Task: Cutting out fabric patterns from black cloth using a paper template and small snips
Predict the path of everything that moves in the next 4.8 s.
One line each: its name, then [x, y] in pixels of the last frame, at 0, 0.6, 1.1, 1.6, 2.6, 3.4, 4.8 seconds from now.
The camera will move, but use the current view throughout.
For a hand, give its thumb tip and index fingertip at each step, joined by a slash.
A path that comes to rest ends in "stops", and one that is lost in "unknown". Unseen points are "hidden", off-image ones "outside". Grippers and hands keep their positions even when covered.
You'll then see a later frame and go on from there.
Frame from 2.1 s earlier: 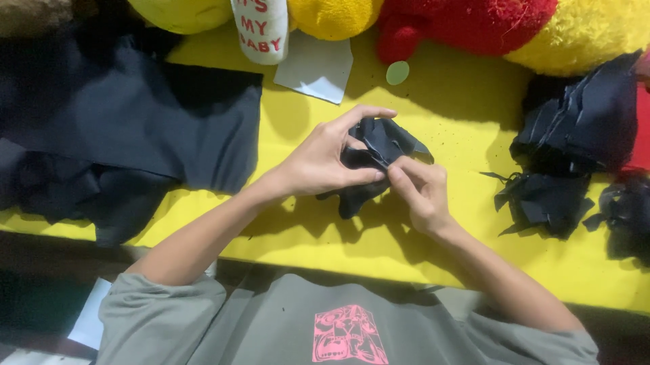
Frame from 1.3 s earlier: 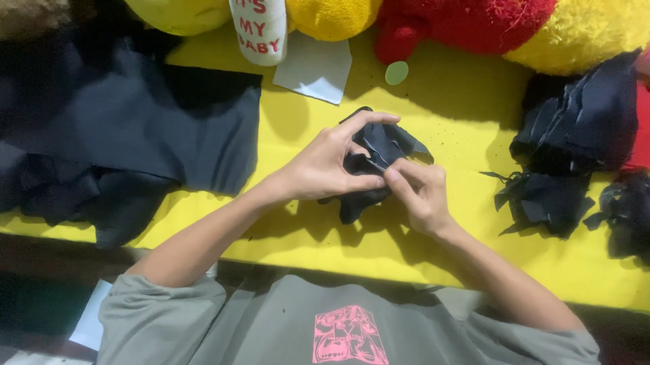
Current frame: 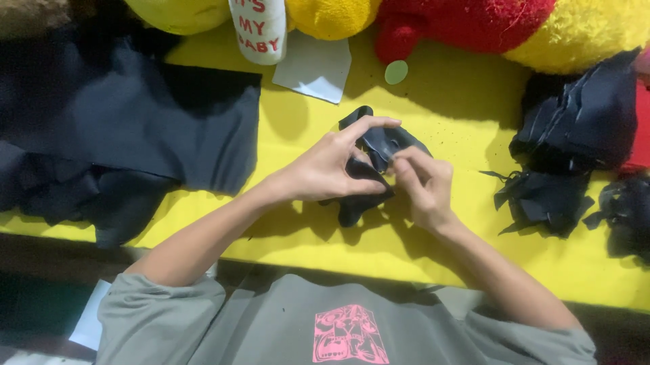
black fabric cutout: [363, 189] [366, 177] [386, 163] [377, 186] [588, 113] [603, 122] [603, 122]
ragged black fabric offcut: [391, 140] [384, 138] [384, 138] [384, 138] [384, 138] [384, 138] [336, 115]
black-handled thread snips: hidden [387, 148] [387, 148] [387, 148] [387, 148] [387, 148] [432, 131]
left hand: [382, 190]/[402, 124] [381, 179]/[389, 91] [381, 191]/[395, 136] [383, 193]/[408, 138] [367, 120]/[366, 81] [354, 114]/[355, 98] [310, 98]/[315, 104]
right hand: [399, 155]/[385, 170] [381, 167]/[378, 151] [437, 149]/[428, 145] [391, 177]/[386, 160] outside [541, 106]/[531, 107] [433, 133]/[430, 113]

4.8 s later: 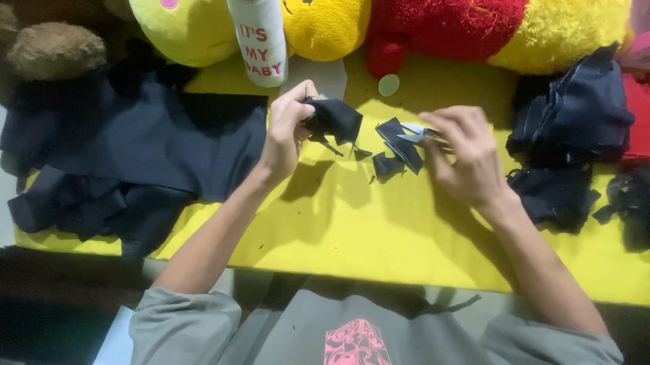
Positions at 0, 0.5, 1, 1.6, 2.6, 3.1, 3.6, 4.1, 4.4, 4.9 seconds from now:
ragged black fabric offcut: [333, 121] [347, 131] [379, 174] [537, 187] hidden hidden hidden hidden hidden hidden
small black fabric scrap: [394, 154] [380, 179] [402, 187] hidden hidden hidden hidden hidden hidden hidden
black-handled thread snips: [429, 136] [434, 147] stops
left hand: [310, 109]/[315, 114] [341, 119]/[346, 124] [365, 146]/[353, 146] [325, 151]/[329, 156] [385, 173]/[381, 168] [408, 195]/[404, 153] [371, 194]/[372, 179] [264, 157]/[250, 144] [248, 147]/[246, 147] [287, 154]/[283, 131]
right hand: [428, 136]/[422, 117] [389, 172]/[385, 164] [402, 181]/[392, 170] [578, 202]/[569, 148] [408, 188]/[402, 176] [420, 195]/[412, 192] [537, 164]/[531, 165] [598, 157]/[604, 161] [546, 143]/[545, 144] [426, 164]/[415, 149]

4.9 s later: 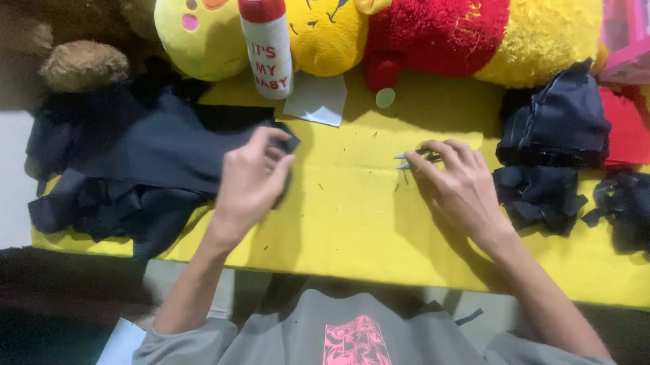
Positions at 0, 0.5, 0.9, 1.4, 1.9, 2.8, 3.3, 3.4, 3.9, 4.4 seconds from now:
black-handled thread snips: [425, 157] [454, 126] stops
long black cloth strip: [218, 157] [276, 169] [280, 170] [292, 173] [295, 173] [295, 173] [295, 173] [290, 172] [280, 162] [282, 162]
white paper template: [317, 99] [317, 99] [317, 99] [317, 99] [317, 99] [328, 106] [375, 157] [370, 164] [355, 167] [360, 168]
left hand: [292, 159]/[289, 138] [339, 161]/[340, 147] [348, 200]/[356, 151] [373, 200]/[376, 146] [352, 198]/[362, 146] [336, 136]/[341, 125] [325, 181]/[337, 152] [319, 176]/[330, 149] [332, 177]/[337, 131] [345, 189]/[359, 147]
right hand: [421, 170]/[410, 156] [416, 158]/[413, 145] [386, 150]/[387, 142] [414, 140]/[427, 119] [385, 211]/[403, 147] [360, 148]/[354, 117] [405, 184]/[392, 182] [397, 196]/[384, 193] [377, 194]/[381, 157] [383, 196]/[393, 135]

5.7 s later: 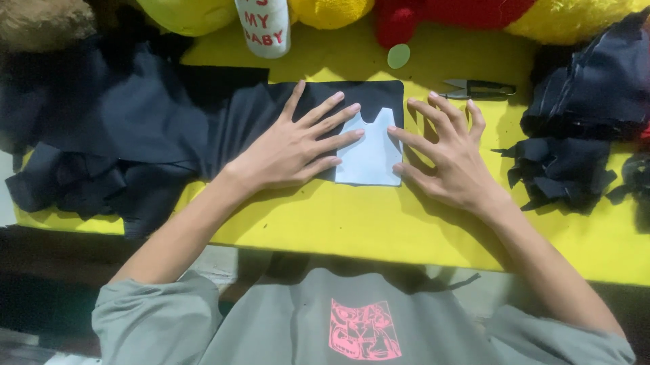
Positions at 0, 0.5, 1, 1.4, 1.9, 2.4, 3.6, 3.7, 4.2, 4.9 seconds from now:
round light green tailor's chalk: [398, 56] [398, 56] [398, 56] [398, 56] [398, 56] [398, 56] [397, 55] [398, 55] [403, 98] [400, 117]
left hand: [341, 164]/[366, 137] [343, 167]/[364, 136] [344, 162]/[363, 131] [370, 175]/[363, 139] [359, 160]/[362, 133] [357, 154]/[361, 132] [377, 166]/[382, 138] [375, 166]/[385, 137] [388, 167]/[393, 127] [379, 166]/[388, 129]
right hand: [393, 168]/[388, 133] [393, 164]/[390, 130] [395, 164]/[389, 131] [391, 172]/[391, 132] [393, 169]/[390, 129] [390, 169]/[390, 129] [395, 62]/[411, 43] [396, 63]/[406, 44] [399, 94]/[405, 82] [398, 112]/[400, 110]

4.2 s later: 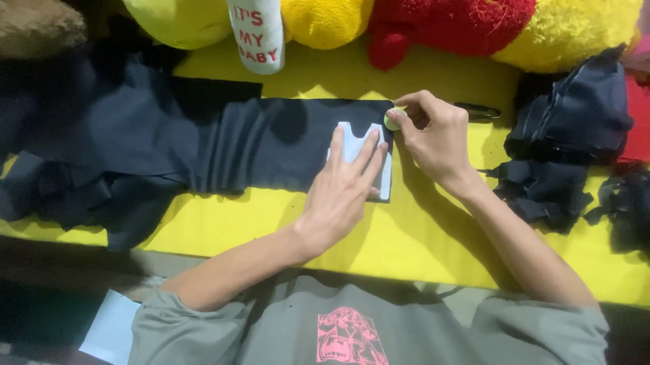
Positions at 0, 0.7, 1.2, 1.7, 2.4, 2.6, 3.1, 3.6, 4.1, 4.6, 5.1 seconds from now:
round light green tailor's chalk: [394, 119] [390, 137] [398, 127] [386, 119] [372, 118] [364, 127] [360, 129] [359, 125] [350, 113] [334, 119] [326, 141]
left hand: [378, 185]/[384, 146] [369, 183]/[378, 148] [376, 182]/[380, 147] [374, 185]/[380, 148] [364, 185]/[378, 155] [361, 183]/[372, 160] [361, 179]/[371, 164] [365, 180]/[375, 163] [360, 179]/[371, 164] [358, 186]/[371, 170] [367, 188]/[358, 194]
right hand: [390, 113]/[396, 103] [389, 131]/[391, 129] [399, 130]/[398, 114] [388, 116]/[384, 107] [379, 111]/[370, 115] [379, 117]/[365, 124] [369, 127]/[360, 117] [360, 122]/[359, 113] [356, 108]/[351, 103] [334, 110]/[336, 113] [336, 130]/[329, 141]

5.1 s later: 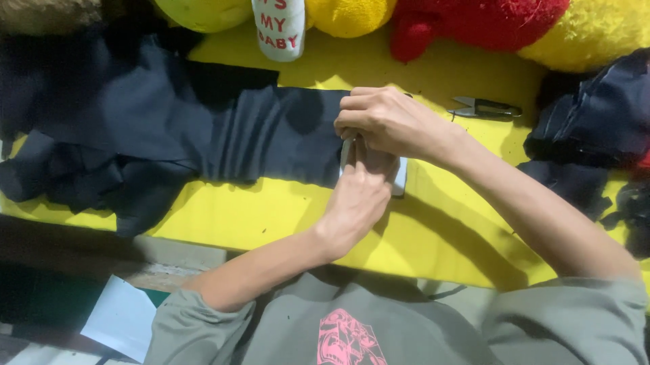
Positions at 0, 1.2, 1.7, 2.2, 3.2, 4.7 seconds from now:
round light green tailor's chalk: [344, 133] hidden [320, 173] [389, 132] hidden hidden
left hand: [382, 183]/[371, 189] [370, 227]/[371, 232] [377, 201]/[376, 210] [368, 175]/[394, 143] [378, 170]/[390, 151] [368, 159]/[386, 149]
right hand: [354, 122]/[347, 134] [390, 140]/[366, 152] [323, 167]/[318, 167] [393, 136]/[395, 125] [398, 190]/[397, 197] [353, 195]/[354, 199]

